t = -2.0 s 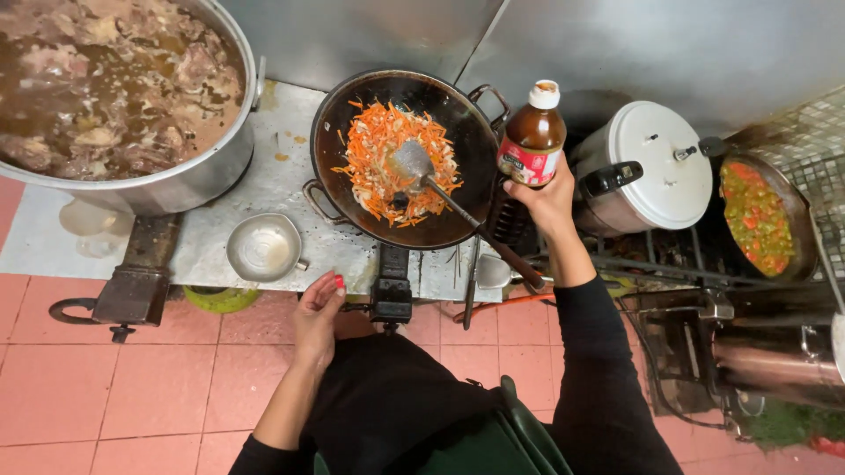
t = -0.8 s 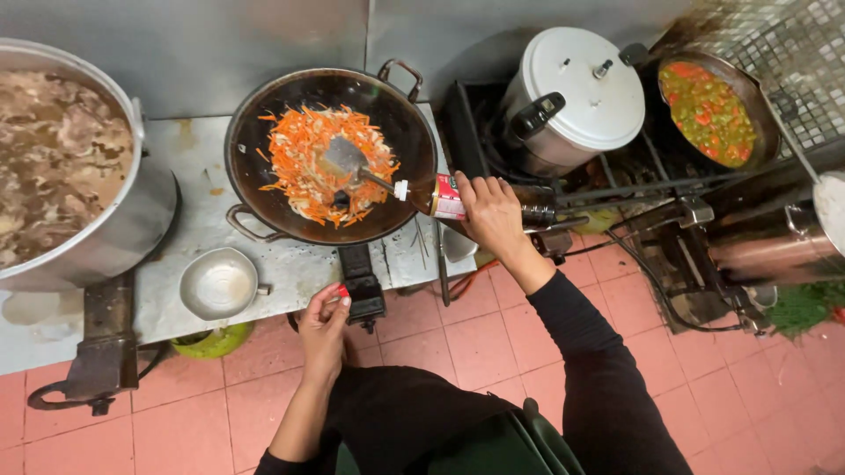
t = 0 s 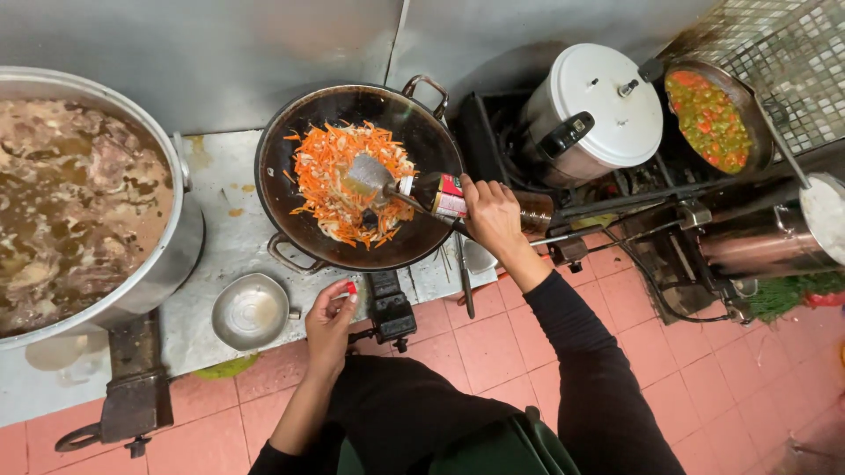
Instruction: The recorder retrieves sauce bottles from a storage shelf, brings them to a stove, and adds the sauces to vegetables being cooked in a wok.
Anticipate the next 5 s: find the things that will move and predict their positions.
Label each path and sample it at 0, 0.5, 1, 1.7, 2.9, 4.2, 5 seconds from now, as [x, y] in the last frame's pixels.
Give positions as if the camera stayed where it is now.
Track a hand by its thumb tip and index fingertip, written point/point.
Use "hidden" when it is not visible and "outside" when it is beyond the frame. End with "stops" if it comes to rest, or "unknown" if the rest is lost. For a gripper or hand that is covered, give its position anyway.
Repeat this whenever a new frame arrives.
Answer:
large brown sauce bottle with red and white label: [475, 202] [472, 201] [468, 219] [671, 421] outside outside outside
small red bottle cap: [351, 288] [356, 283] [379, 251] [690, 380] outside outside outside
left hand: [356, 298]/[346, 280] [361, 295]/[352, 277] [384, 263]/[375, 241] [693, 394]/[693, 372] outside outside outside
right hand: [470, 208]/[464, 173] [468, 208]/[465, 172] [443, 240]/[467, 201] [653, 425]/[699, 415] outside outside outside

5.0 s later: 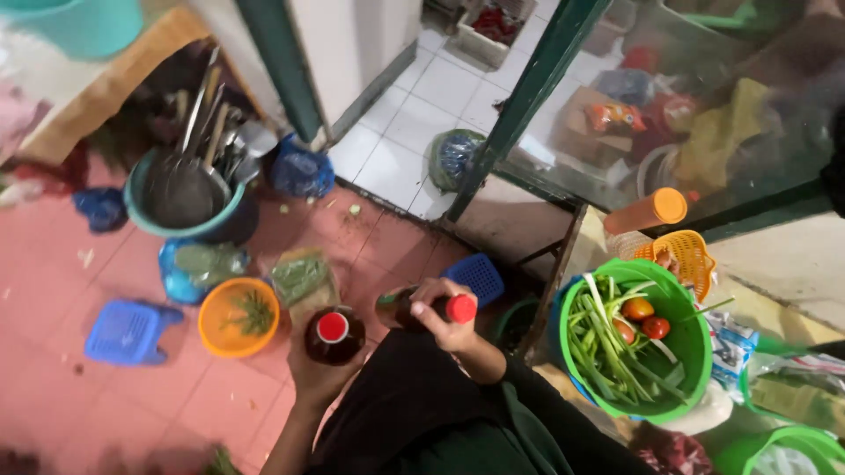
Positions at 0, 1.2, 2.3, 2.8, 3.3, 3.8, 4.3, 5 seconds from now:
large brown sauce bottle with red and white label: [334, 338] outside outside outside outside outside outside outside
small red bottle cap: [331, 327] outside outside outside outside outside outside outside
slim dark sauce bottle with red cap: [420, 307] outside outside outside outside outside outside outside
left hand: [363, 348]/[320, 312] outside outside outside outside outside outside outside
right hand: [415, 307]/[425, 308] outside outside outside outside outside outside outside

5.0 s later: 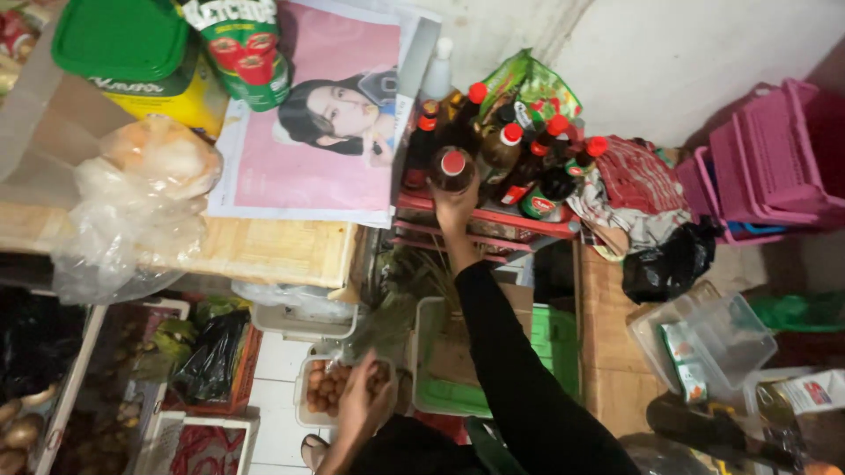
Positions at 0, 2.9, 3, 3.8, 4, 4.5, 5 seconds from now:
large brown sauce bottle with red and white label: [452, 173] [432, 143] [432, 143] hidden hidden hidden hidden
right hand: [431, 180]/[468, 158] [439, 103]/[450, 85] [407, 127]/[419, 117] outside outside outside outside

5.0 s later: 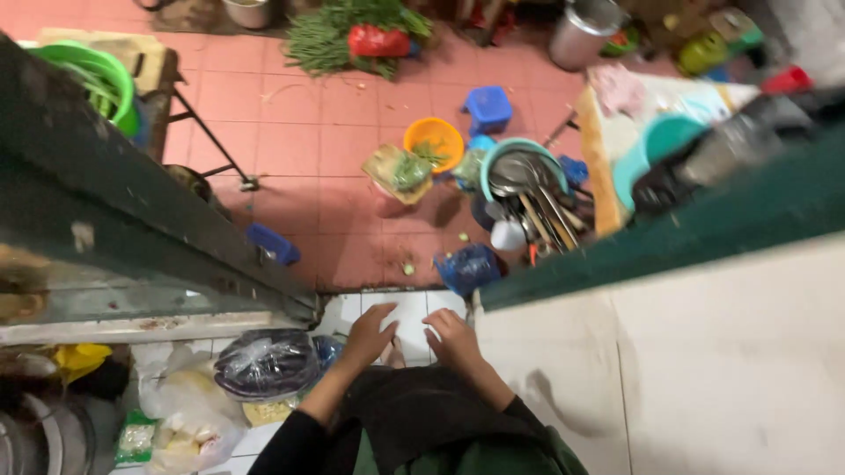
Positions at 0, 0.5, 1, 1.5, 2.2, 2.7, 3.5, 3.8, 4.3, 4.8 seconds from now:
left hand: [396, 325]/[397, 306] [389, 188]/[383, 169] [215, 113]/[201, 107] outside outside outside outside/[7, 200] outside/[4, 199] unknown
right hand: [427, 331]/[425, 322] [417, 193]/[414, 187] [299, 57]/[293, 55] outside outside outside outside outside outside outside

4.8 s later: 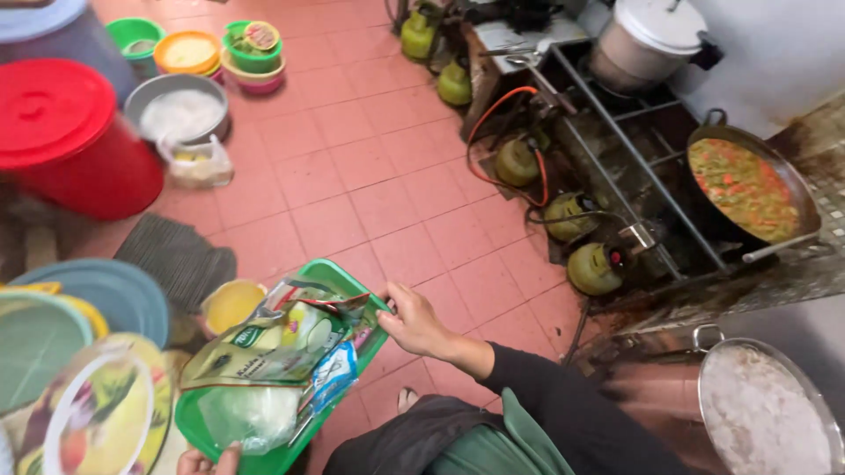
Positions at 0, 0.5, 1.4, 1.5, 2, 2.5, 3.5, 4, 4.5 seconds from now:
green plastic tray of seasoning packets: [281, 369] [353, 166] outside outside outside outside hidden hidden outside
yellow Knorr seasoning pouch: [261, 350] [345, 158] outside outside outside outside hidden hidden outside
left hand: [232, 449]/[212, 449] [298, 226]/[291, 221] [373, 27]/[370, 26] [369, 15]/[366, 17] outside outside unknown
right hand: [384, 315]/[381, 306] [424, 165]/[422, 157] outside outside outside [454, 2]/[460, 11] outside outside outside

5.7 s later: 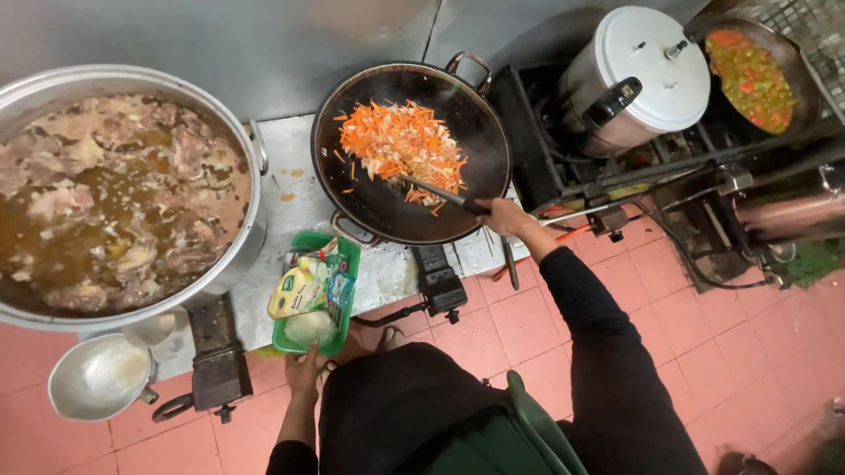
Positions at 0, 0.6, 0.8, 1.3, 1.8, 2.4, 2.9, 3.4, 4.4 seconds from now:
metal spatula with dark wooden handle: [449, 197] [527, 170] [522, 158] [500, 139] [470, 175] [478, 177] [498, 138] [460, 98] [458, 194]
left hand: [312, 343]/[305, 346] [303, 396]/[300, 398] [307, 409]/[302, 417] [336, 391]/[333, 396] [346, 423]/[342, 430] [338, 393]/[332, 396] [365, 335]/[362, 332] [392, 267]/[386, 259] [379, 263]/[372, 259]
right hand: [481, 221]/[479, 201] [575, 170]/[575, 173] [566, 153]/[569, 161] [550, 137]/[547, 130] [504, 192]/[492, 173] [543, 204]/[522, 183] [551, 151]/[537, 136] [506, 102]/[488, 95] [509, 196]/[501, 186]

